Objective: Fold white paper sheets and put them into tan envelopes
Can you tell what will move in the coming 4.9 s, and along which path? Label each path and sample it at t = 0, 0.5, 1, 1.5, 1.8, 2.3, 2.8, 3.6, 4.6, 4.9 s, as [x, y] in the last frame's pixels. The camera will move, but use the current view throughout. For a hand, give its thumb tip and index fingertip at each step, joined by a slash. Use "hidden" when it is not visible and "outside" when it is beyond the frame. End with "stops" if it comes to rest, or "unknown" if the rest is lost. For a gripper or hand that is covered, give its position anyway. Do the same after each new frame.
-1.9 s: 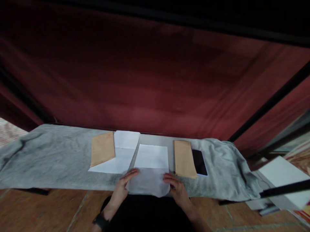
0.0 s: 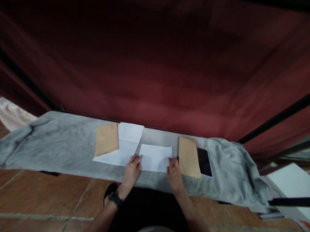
left hand: [137, 164]/[141, 158] [153, 164]/[156, 153] [148, 162]/[146, 152] [159, 156]/[157, 148] [153, 157]/[151, 148] [153, 157]/[153, 149] [152, 157]/[150, 148] [160, 163]/[160, 155] [151, 158]/[149, 150] [158, 154]/[157, 147]
right hand: [170, 168]/[169, 159] [154, 156]/[153, 149] [161, 159]/[165, 151] [162, 160]/[166, 151] [161, 158]/[166, 151] [157, 155]/[159, 148] [162, 157]/[167, 149] stops

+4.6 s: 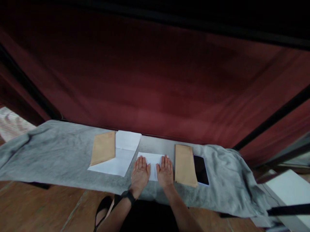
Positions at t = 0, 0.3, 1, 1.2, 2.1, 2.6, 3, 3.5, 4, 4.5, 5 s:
left hand: [148, 167]/[146, 158] [155, 162]/[154, 155] [147, 163]/[145, 155] [146, 162]/[145, 154] unknown
right hand: [159, 166]/[164, 158] [159, 165]/[163, 157] [152, 165]/[156, 157] [157, 167]/[163, 158] [157, 174]/[163, 164] [156, 182]/[160, 171] [154, 183]/[158, 170] [162, 163]/[156, 160] [163, 175]/[161, 176] [163, 185]/[157, 188] [152, 167]/[153, 160]

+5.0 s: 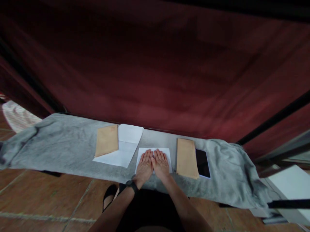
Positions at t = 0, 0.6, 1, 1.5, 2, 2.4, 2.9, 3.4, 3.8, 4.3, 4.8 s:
left hand: [150, 163]/[152, 153] [150, 159]/[146, 150] [158, 158]/[157, 150] [156, 163]/[157, 154] [153, 165]/[157, 155] [155, 163]/[156, 155] [155, 167]/[156, 158] [148, 175]/[146, 162] [145, 178]/[140, 163] [152, 180]/[154, 167] [146, 179]/[144, 166]
right hand: [153, 159]/[154, 152] [160, 158]/[165, 150] [161, 159]/[164, 151] [161, 159]/[165, 151] [154, 156]/[154, 150] [160, 161]/[163, 152] [158, 174]/[158, 164] [160, 179]/[164, 167] [163, 185]/[166, 171] [154, 179]/[155, 167] [161, 181]/[165, 168]

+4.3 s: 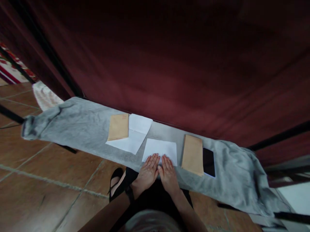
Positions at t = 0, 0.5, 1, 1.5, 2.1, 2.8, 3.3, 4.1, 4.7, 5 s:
left hand: [157, 169]/[160, 158] [152, 167]/[151, 155] [158, 166]/[158, 154] [159, 164]/[161, 154] [153, 160]/[153, 149] [164, 154]/[163, 144] [157, 154]/[155, 144] [155, 154]/[154, 145] [156, 154]/[155, 145] [155, 153]/[152, 144]
right hand: [160, 169]/[162, 157] [166, 171]/[171, 160] [167, 172]/[172, 161] [164, 164]/[165, 155] [166, 161]/[171, 153] [167, 162]/[171, 153] [167, 162]/[172, 152] [159, 153]/[160, 146] [166, 152]/[171, 145] [167, 153]/[173, 146]

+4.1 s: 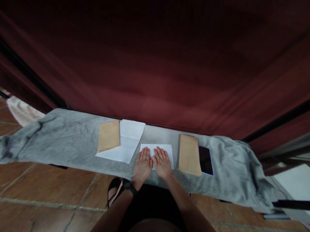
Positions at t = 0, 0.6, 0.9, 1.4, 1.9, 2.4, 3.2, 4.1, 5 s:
left hand: [150, 160]/[149, 150] [151, 160]/[149, 150] [150, 159]/[146, 149] [146, 161]/[142, 152] [161, 158]/[159, 149] [155, 155]/[153, 146] [153, 155]/[153, 147] [151, 156]/[148, 147] [155, 176]/[158, 164]
right hand: [154, 158]/[155, 150] [161, 156]/[166, 148] [163, 157]/[168, 149] [163, 157]/[168, 149] [163, 158]/[168, 149] [163, 157]/[168, 149] [156, 152]/[157, 146] [164, 154]/[169, 147] [156, 170]/[157, 159]

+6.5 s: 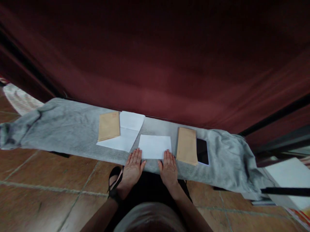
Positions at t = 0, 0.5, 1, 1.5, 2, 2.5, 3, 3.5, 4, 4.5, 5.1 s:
left hand: [144, 162]/[142, 151] [152, 163]/[155, 152] [148, 160]/[147, 150] [161, 153]/[161, 145] [154, 145]/[152, 138] [151, 145]/[150, 137] [150, 141]/[151, 135] [147, 138]/[149, 137] [145, 152]/[143, 151] [138, 151]/[140, 151] [143, 150]/[143, 143]
right hand: [160, 162]/[165, 152] [155, 163]/[156, 153] [160, 162]/[164, 152] [162, 161]/[163, 152] [160, 153]/[161, 145] [163, 144]/[167, 138] [164, 144]/[168, 137] [164, 145]/[167, 138] [166, 162]/[158, 153] [166, 159]/[161, 156] [165, 153]/[169, 144]

